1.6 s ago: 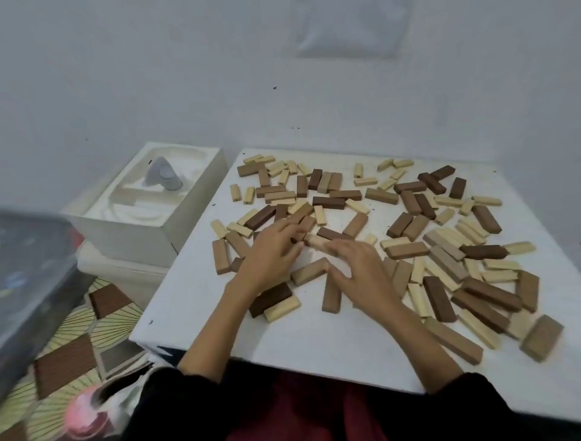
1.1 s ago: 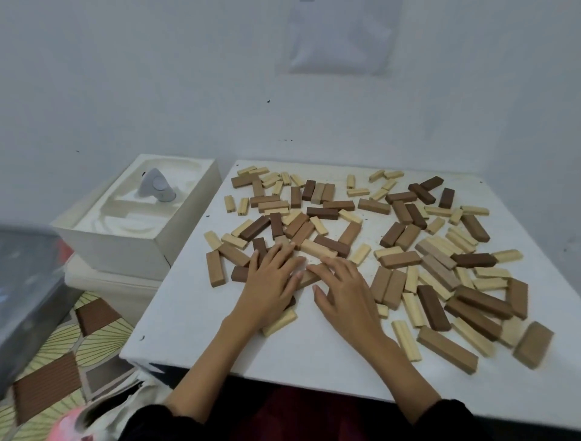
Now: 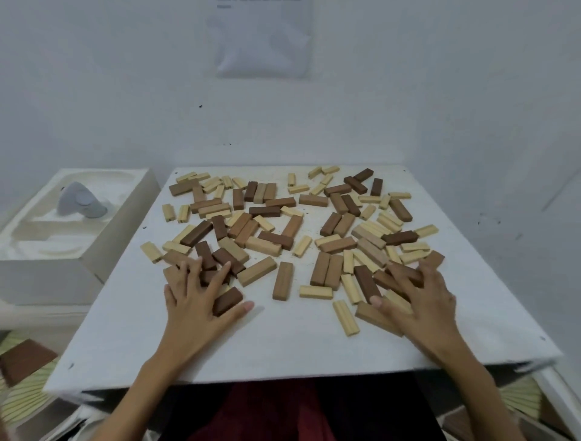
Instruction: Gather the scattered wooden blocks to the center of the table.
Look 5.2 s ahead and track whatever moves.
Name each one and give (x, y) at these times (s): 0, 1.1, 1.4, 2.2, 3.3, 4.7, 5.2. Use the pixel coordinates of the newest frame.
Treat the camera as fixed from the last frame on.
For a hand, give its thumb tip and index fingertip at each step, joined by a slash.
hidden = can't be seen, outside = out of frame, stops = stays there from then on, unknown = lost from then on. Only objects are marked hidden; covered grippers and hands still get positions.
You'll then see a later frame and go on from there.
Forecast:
loose wooden blocks: (300, 236) (291, 203) (290, 204) (293, 204) (286, 195) (290, 201) (284, 200)
left hand: (248, 305)/(229, 259) (294, 247)/(271, 210) (256, 225)/(236, 204) (245, 240)/(223, 214) (295, 238)/(286, 211) (292, 194)/(284, 184) (290, 194)/(283, 185)
right hand: (376, 297)/(385, 262) (302, 238)/(324, 210) (327, 225)/(340, 207) (356, 231)/(377, 209) (313, 227)/(320, 214) (357, 212)/(375, 196) (362, 202)/(370, 188)

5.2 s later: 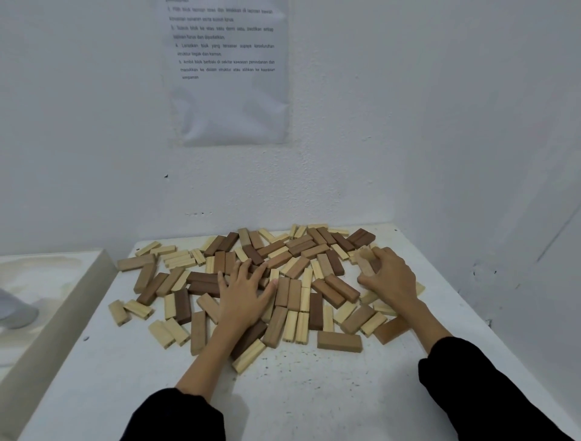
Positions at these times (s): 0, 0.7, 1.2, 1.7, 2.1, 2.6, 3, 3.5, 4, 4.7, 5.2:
loose wooden blocks: (268, 282) (263, 282) (269, 285) (269, 281) (269, 280) (266, 281) (265, 282) (262, 282) (272, 272) (252, 277) (254, 277)
left hand: (274, 279)/(266, 261) (262, 275)/(255, 258) (261, 276)/(254, 258) (306, 292)/(295, 270) (342, 346)/(312, 280) (336, 339)/(307, 284) (303, 314)/(306, 294) (297, 287)/(298, 282) (271, 230)/(273, 226) (392, 347)/(387, 305) (372, 329)/(368, 297)
right hand: (359, 279)/(366, 262) (299, 259)/(310, 234) (359, 367)/(363, 294) (344, 336)/(351, 284) (343, 329)/(348, 288) (346, 327)/(359, 284) (337, 320)/(359, 268) (339, 312)/(357, 282) (304, 256)/(315, 232) (350, 267)/(361, 247) (383, 281)/(381, 275)

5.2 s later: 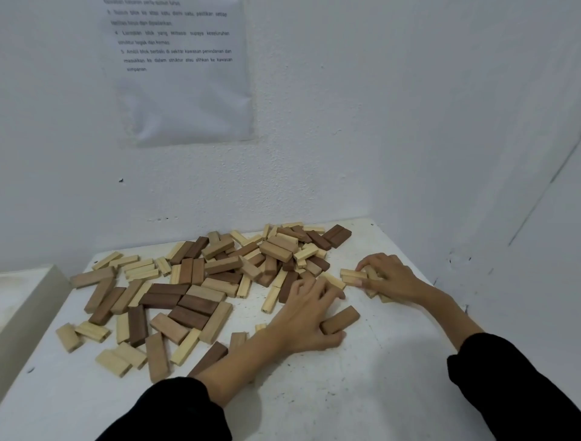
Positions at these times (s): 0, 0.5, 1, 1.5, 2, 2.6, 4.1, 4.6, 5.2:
left hand: (347, 332)/(342, 297) (338, 328)/(323, 298) (333, 312)/(321, 300) (238, 250)/(231, 241) (109, 266)/(109, 256) (132, 273)/(124, 251) (147, 340)/(134, 338) (202, 261)/(188, 260) (115, 262)/(102, 250)
right hand: (356, 280)/(356, 272) (353, 304)/(360, 284) (353, 291)/(364, 284) (261, 247)/(274, 238) (216, 255)/(224, 240) (156, 419)/(142, 345) (185, 353)/(210, 329) (223, 253)/(242, 245) (195, 237)/(191, 232)

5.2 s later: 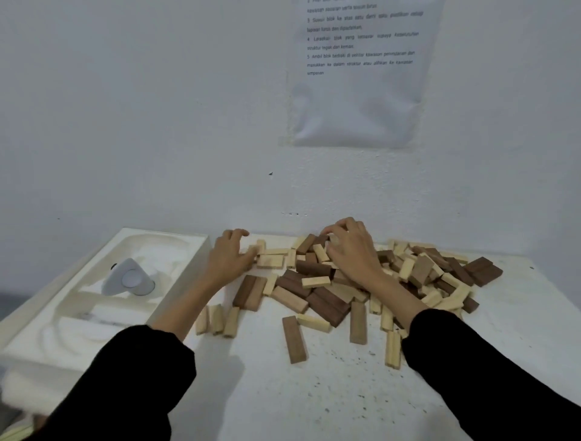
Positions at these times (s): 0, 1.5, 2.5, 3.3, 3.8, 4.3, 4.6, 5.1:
loose wooden blocks: (354, 286) (355, 289) (374, 289) (382, 290) (383, 292) (381, 290) (389, 291) (396, 285)
left hand: (257, 245)/(247, 232) (266, 293)/(262, 263) (260, 266)/(264, 263) (253, 330)/(242, 318) (260, 342)/(246, 330) (287, 356)/(287, 330) (283, 350)/(273, 338) (306, 260)/(293, 259)
right hand: (330, 239)/(324, 232) (294, 232)/(294, 224) (357, 267)/(350, 255) (286, 337)/(285, 321) (289, 371)/(291, 350) (305, 349)/(322, 324) (305, 360)/(317, 327) (348, 265)/(365, 238)

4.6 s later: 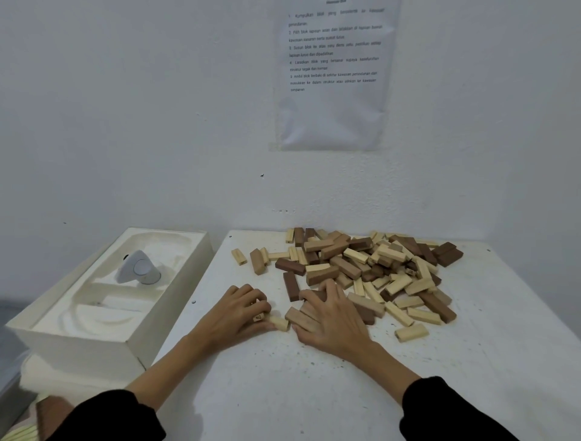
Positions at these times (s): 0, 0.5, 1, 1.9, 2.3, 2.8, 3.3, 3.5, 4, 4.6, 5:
left hand: (274, 319)/(266, 311) (292, 245)/(282, 246) (316, 234)/(297, 226) (285, 241)/(278, 242) (339, 232)/(335, 224) (329, 316)/(302, 259) (333, 285)/(309, 251) (317, 276)/(305, 261) (329, 275)/(323, 264) (329, 283)/(338, 257) (329, 283)/(344, 258)
right hand: (294, 327)/(303, 302) (328, 248)/(342, 226) (357, 230)/(355, 219) (338, 280)/(352, 278) (366, 236)/(364, 232) (393, 321)/(428, 271) (401, 289)/(421, 272) (405, 305)/(407, 287) (408, 308)/(407, 296) (365, 230)/(384, 227) (349, 237)/(356, 236)

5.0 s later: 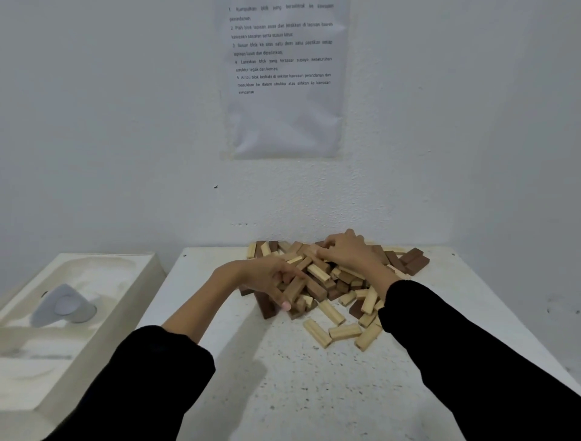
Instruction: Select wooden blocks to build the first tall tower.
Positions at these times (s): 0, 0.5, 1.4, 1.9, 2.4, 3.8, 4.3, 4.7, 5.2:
brown wooden block: (293, 290) (294, 290) (263, 412) (290, 418) (289, 415) (305, 399) (300, 410) (256, 421) (174, 390)
light reddish-brown wooden block: (317, 250) (322, 243) (312, 411) (319, 417) (319, 402) (321, 396) (317, 406) (275, 416) (194, 383)
brown wooden block: hidden hidden (348, 420) (344, 414) (341, 409) (339, 398) (335, 406) (293, 416) (211, 383)
left hand: (292, 306)/(308, 275) (291, 302)/(305, 273) outside/(263, 376) outside/(302, 369) outside/(304, 362) (322, 434)/(317, 364) outside/(317, 372) outside/(279, 380) (184, 422)/(202, 360)
right hand: (314, 251)/(322, 248) (326, 250)/(323, 245) (308, 436)/(316, 387) outside/(334, 381) outside/(331, 370) (330, 433)/(323, 361) outside/(318, 368) outside/(280, 379) (195, 413)/(206, 353)

